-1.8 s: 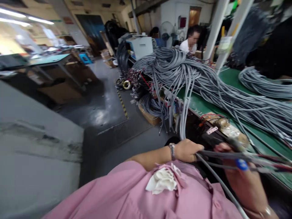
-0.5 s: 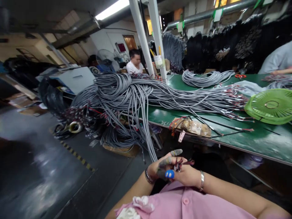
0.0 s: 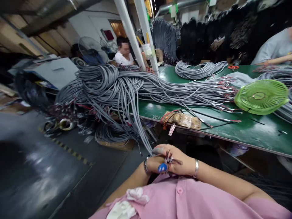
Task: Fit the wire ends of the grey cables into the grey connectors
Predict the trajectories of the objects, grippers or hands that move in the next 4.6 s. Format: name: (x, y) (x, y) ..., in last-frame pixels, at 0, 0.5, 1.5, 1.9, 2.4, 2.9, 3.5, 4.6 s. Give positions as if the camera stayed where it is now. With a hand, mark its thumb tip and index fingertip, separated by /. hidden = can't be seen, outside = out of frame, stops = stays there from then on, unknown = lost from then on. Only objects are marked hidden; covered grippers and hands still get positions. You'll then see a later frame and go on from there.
bunch of grey cables with exposed wire ends: (167, 161) (148, 151) (159, 151) (152, 150) (113, 149) (158, 147) (158, 149) (157, 146)
left hand: (172, 173)/(169, 176) (154, 152)/(154, 160) (168, 157)/(168, 157) (159, 149)/(163, 151) (122, 143)/(129, 142) (166, 146)/(165, 156) (167, 149)/(165, 156) (166, 146)/(167, 152)
right hand: (160, 170)/(154, 151) (164, 156)/(160, 150) (162, 148)/(163, 147) (164, 149)/(163, 148) (172, 147)/(172, 146) (165, 143)/(167, 145) (163, 143)/(166, 146) (164, 141)/(164, 144)

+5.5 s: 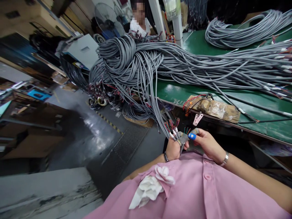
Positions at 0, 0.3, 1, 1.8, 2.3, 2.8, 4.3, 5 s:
bunch of grey cables with exposed wire ends: (176, 136) (177, 135) (184, 133) (184, 130) (184, 130) (182, 131) stops
left hand: (187, 135)/(187, 143) (189, 136)/(189, 142) (197, 136)/(195, 141) (196, 130)/(196, 135) (196, 131)/(197, 137) (194, 132)/(196, 139) (191, 131)/(192, 138) (193, 130)/(194, 137)
right hand: (190, 135)/(193, 137) (191, 134)/(192, 136) (207, 117)/(198, 122) (203, 113)/(196, 120) (205, 113)/(195, 119) (202, 117)/(198, 121) (203, 115)/(197, 119) (206, 112)/(196, 118)

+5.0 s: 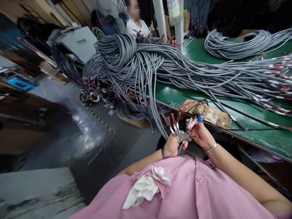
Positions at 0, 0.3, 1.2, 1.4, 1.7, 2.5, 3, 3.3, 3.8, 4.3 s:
bunch of grey cables with exposed wire ends: (176, 133) (175, 135) (182, 143) (180, 141) (175, 135) (178, 134) (181, 132) (180, 132) (175, 134) (176, 132)
left hand: (187, 134)/(187, 141) (186, 136)/(187, 144) (194, 149)/(190, 156) (192, 147)/(188, 154) (187, 137)/(189, 142) (190, 136)/(190, 142) (192, 135)/(192, 142) (190, 138)/(190, 142) (187, 136)/(189, 140) (188, 135)/(191, 140)
right hand: (201, 117)/(191, 122) (198, 119)/(191, 122) (188, 141)/(188, 140) (191, 136)/(189, 138) (199, 120)/(191, 125) (198, 118)/(190, 123) (197, 118)/(192, 123) (200, 118)/(191, 123) (199, 119)/(191, 123) (198, 118)/(189, 121)

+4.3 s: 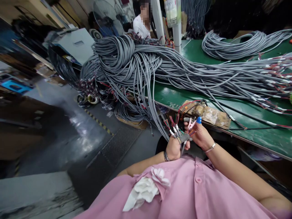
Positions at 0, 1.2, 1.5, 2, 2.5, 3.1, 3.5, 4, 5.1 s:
bunch of grey cables with exposed wire ends: (176, 133) (172, 138) (177, 141) (173, 140) (170, 138) (176, 134) (179, 133) (178, 133) (175, 133)
left hand: (188, 135)/(191, 140) (184, 138)/(186, 146) (190, 144)/(189, 152) (184, 140)/(186, 148) (181, 137)/(184, 144) (187, 137)/(189, 143) (191, 136)/(191, 142) (189, 137)/(189, 144) (186, 134)/(189, 142)
right hand: (197, 118)/(188, 121) (196, 132)/(188, 135) (186, 140)/(187, 142) (185, 137)/(185, 139) (186, 137)/(187, 139) (197, 122)/(190, 128) (197, 120)/(191, 126) stops

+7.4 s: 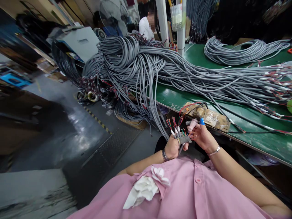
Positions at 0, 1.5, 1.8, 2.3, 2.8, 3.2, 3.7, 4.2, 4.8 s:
bunch of grey cables with exposed wire ends: (177, 134) (175, 140) (178, 142) (175, 134) (178, 135) (175, 140) (179, 142) (177, 142) (173, 140)
left hand: (188, 137)/(188, 143) (186, 140)/(186, 150) (190, 145)/(188, 154) (186, 136)/(188, 142) (188, 135)/(190, 143) (186, 140)/(186, 149) (190, 145)/(188, 153) (188, 144)/(189, 151) (184, 140)/(185, 147)
right hand: (200, 120)/(192, 126) (191, 136)/(189, 138) (186, 140)/(186, 141) (196, 123)/(191, 129) (197, 121)/(187, 126) (195, 129)/(190, 135) (189, 139)/(187, 141) (186, 139)/(185, 142) (185, 138)/(185, 139)

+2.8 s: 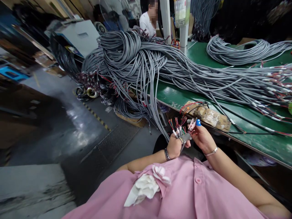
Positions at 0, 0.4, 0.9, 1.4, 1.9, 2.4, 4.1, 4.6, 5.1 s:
bunch of grey cables with exposed wire ends: (178, 134) (176, 139) (179, 141) (177, 141) (173, 139) (171, 137) (176, 134) stops
left hand: (189, 134)/(191, 142) (187, 139)/(186, 148) (191, 144)/(188, 152) (188, 143)/(189, 150) (185, 139)/(186, 146) (181, 136)/(184, 143) (188, 134)/(190, 139) stops
right hand: (198, 120)/(188, 125) (196, 128)/(191, 135) (189, 138)/(187, 140) (186, 138)/(186, 142) (185, 137)/(185, 138) (186, 136)/(187, 139) (199, 121)/(192, 125) (200, 121)/(194, 127) (202, 119)/(190, 123)

